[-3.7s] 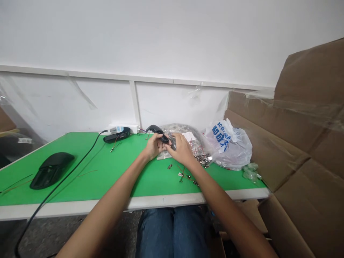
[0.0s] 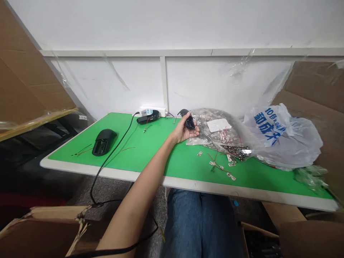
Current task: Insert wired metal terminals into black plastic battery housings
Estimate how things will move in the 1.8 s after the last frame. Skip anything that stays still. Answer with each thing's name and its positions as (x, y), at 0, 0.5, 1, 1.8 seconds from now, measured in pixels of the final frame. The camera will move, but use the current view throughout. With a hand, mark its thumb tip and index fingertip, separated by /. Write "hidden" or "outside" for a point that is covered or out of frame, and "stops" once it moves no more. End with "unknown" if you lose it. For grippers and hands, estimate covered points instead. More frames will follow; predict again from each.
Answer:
black plastic battery housing: (188, 120) (187, 119) (187, 119) (181, 124)
left hand: (189, 111)/(195, 123) (189, 110)/(195, 122) (189, 111)/(194, 123) (190, 129)/(190, 125)

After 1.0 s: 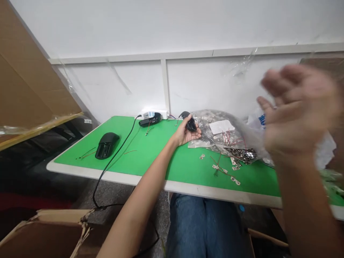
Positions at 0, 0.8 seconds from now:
black plastic battery housing: (189, 122) (183, 127)
left hand: (191, 114)/(197, 126) (192, 131)/(193, 128)
right hand: (280, 96)/(268, 77) (211, 126)/(212, 114)

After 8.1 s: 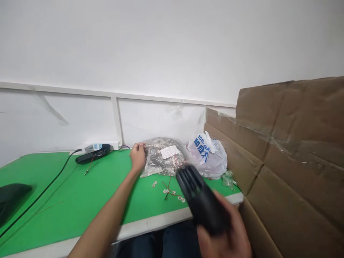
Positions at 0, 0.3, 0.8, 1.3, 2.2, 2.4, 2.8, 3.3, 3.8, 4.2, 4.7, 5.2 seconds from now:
black plastic battery housing: (203, 201) (163, 133) (160, 143) (170, 152) (179, 143) (180, 141) (166, 149) (156, 146) (155, 145) (156, 146) (159, 146) (161, 148)
metal terminal with red wire: hidden hidden hidden hidden hidden hidden hidden hidden hidden (171, 152) (170, 142) (170, 141)
left hand: (142, 143)/(144, 144) (150, 146)/(145, 139) (153, 143)/(152, 140) (173, 161)/(168, 145) (166, 154)/(160, 140) (166, 151)/(167, 148) (161, 144)/(167, 151) (151, 145)/(159, 147) (152, 147)/(156, 146) (152, 147)/(157, 147) (159, 146)/(159, 151) (160, 143)/(165, 154)
right hand: (187, 207)/(203, 175) (167, 136)/(169, 130) (166, 143)/(163, 139) (175, 137)/(170, 144) (186, 135)/(179, 139) (193, 134)/(186, 137) (172, 139)/(172, 142) (171, 160)/(174, 161) (172, 160)/(172, 162) (171, 155)/(171, 155) (170, 145)/(171, 142) (172, 139)/(175, 138)

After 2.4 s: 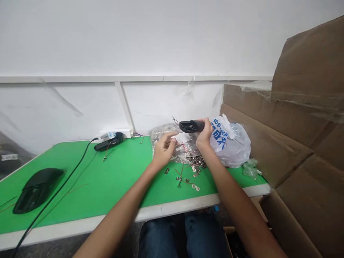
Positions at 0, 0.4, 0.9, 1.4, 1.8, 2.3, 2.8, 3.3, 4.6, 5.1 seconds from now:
black plastic battery housing: (192, 126) (177, 136) (166, 132) (164, 132) (165, 133) (168, 132) (170, 135) (171, 138) stops
metal terminal with red wire: hidden hidden hidden hidden (181, 138) (180, 128) (180, 127) (176, 131) (173, 131) (173, 132)
left hand: (176, 138)/(177, 135) (171, 131)/(178, 138) (160, 131)/(169, 134) (161, 134)/(165, 133) (161, 134)/(166, 134) (168, 132)/(168, 138) (169, 130)/(175, 141) (167, 131)/(178, 144) stops
right hand: (207, 118)/(198, 122) (183, 125)/(183, 129) (183, 147)/(186, 149) (183, 147)/(184, 149) (182, 142)/(182, 143) (181, 132)/(181, 128) (182, 125)/(185, 124) (177, 128)/(179, 127) (172, 131)/(176, 129) (172, 132)/(176, 130)

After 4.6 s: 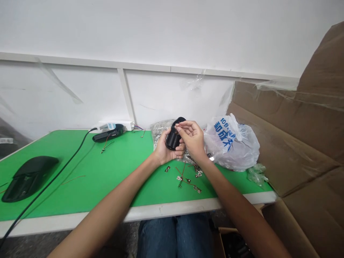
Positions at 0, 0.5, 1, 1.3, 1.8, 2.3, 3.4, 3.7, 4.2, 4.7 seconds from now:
metal terminal with red wire: (177, 128) (177, 128) (175, 131) (174, 133) (174, 134) (175, 134) (174, 134) (174, 135) (175, 132) (178, 133)
right hand: (177, 127)/(181, 125) (177, 128)/(180, 126) (175, 132)/(176, 129) (176, 133)/(173, 133) (175, 134)/(174, 135) (174, 134)/(174, 134) (175, 133)/(174, 135) (174, 134)/(174, 136) (174, 133)/(175, 130) (182, 132)/(181, 125)

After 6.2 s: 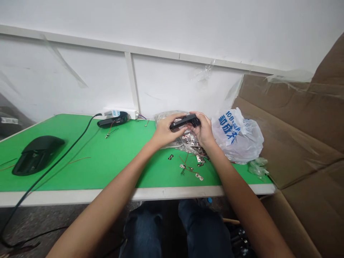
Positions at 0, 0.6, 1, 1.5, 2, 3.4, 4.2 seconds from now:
black plastic battery housing: (184, 122) (184, 122) (184, 120) (184, 120) (184, 120) (179, 117) (195, 127)
metal terminal with red wire: hidden hidden hidden hidden hidden (183, 124) (192, 136)
left hand: (187, 128)/(187, 116) (190, 131)/(186, 116) (189, 130)/(183, 116) (185, 128)/(184, 117) (185, 127)/(184, 117) (178, 115)/(178, 119) (186, 115)/(198, 129)
right hand: (196, 112)/(190, 114) (196, 112)/(192, 113) (194, 112)/(192, 112) (194, 113)/(192, 112) (194, 113)/(192, 113) (186, 121)/(186, 119) (199, 130)/(191, 121)

